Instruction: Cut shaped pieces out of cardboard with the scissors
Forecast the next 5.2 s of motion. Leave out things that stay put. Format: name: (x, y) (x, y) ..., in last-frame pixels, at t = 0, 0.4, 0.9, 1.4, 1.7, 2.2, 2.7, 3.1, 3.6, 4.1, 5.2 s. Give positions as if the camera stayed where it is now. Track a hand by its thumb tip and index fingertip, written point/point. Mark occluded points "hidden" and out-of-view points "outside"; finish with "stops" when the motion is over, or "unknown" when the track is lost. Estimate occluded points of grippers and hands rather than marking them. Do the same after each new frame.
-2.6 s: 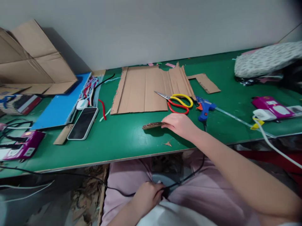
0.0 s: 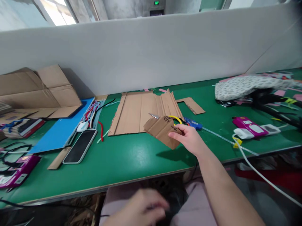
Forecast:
car-shaped cardboard cutout with printed characters: (163, 131) (153, 135) (152, 132) (149, 133) (150, 128) (149, 130) (148, 129) (152, 127) (191, 103) hidden (152, 123)
L-shaped cardboard piece: (193, 105) (193, 105) (193, 105) (193, 105) (193, 105) (193, 105) (193, 105) (193, 105) (193, 105) hidden (132, 125)
right hand: (167, 134)/(167, 132) (157, 139)/(158, 138) (156, 134)/(154, 130) (155, 133)/(152, 132) (153, 128)/(154, 124) (153, 130)/(153, 128) (155, 132)/(155, 131) (158, 128)/(158, 124) (193, 100)/(195, 99) unknown

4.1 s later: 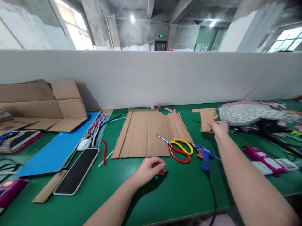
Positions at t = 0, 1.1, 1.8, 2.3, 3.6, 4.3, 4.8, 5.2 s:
left hand: (166, 164)/(166, 167) (143, 146)/(146, 150) (144, 146)/(145, 151) (145, 147)/(147, 150) stops

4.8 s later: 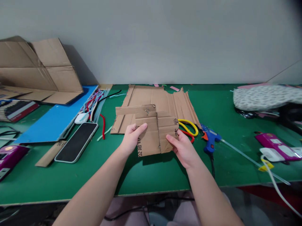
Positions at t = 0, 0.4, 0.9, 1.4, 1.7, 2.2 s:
car-shaped cardboard cutout with printed characters: (167, 131) (167, 131) (167, 131) (164, 134) (162, 146) hidden
L-shaped cardboard piece: (146, 130) (146, 130) (146, 130) (141, 128) (145, 135) (153, 141)
left hand: (147, 125)/(149, 127) (147, 124)/(149, 128) (147, 125)/(149, 129) (142, 122)/(143, 119) (149, 131)/(149, 127) (151, 138)/(165, 132)
right hand: (167, 134)/(166, 124) (166, 134)/(166, 126) (166, 134)/(166, 124) (166, 135)/(169, 124) (180, 134)/(177, 128) (175, 132)/(169, 126)

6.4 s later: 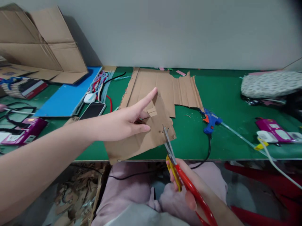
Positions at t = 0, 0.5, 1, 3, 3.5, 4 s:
L-shaped cardboard piece: (139, 137) (137, 141) (137, 141) (144, 141) stops
left hand: (151, 130)/(159, 98) (150, 129)/(157, 100) (151, 130)/(157, 98) (158, 132)/(154, 92) stops

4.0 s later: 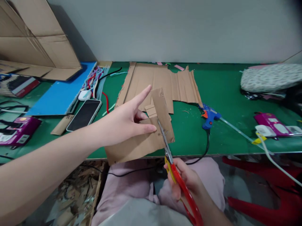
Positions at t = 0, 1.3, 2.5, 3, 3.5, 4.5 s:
car-shaped cardboard cutout with printed characters: (151, 112) (151, 112) (160, 108) (154, 105) (162, 101) (136, 115)
L-shaped cardboard piece: (139, 139) (146, 131) (122, 120) stops
red and yellow scissors: hidden hidden (179, 98) (173, 105) (200, 99) (186, 118)
left hand: (157, 127)/(150, 87) (169, 120)/(161, 89) (156, 111)/(161, 103) (158, 100)/(153, 99) (150, 97)/(156, 117) (142, 112)/(134, 103)

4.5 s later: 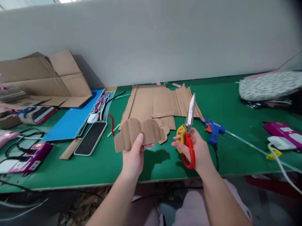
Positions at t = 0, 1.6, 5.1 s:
car-shaped cardboard cutout with printed characters: (139, 134) (162, 139) (129, 144)
red and yellow scissors: (188, 135) (195, 147) hidden
left hand: (143, 132)/(136, 124) (151, 152)/(134, 137) (151, 141)/(141, 133)
right hand: (172, 140)/(180, 133) (175, 152)/(179, 144) unknown

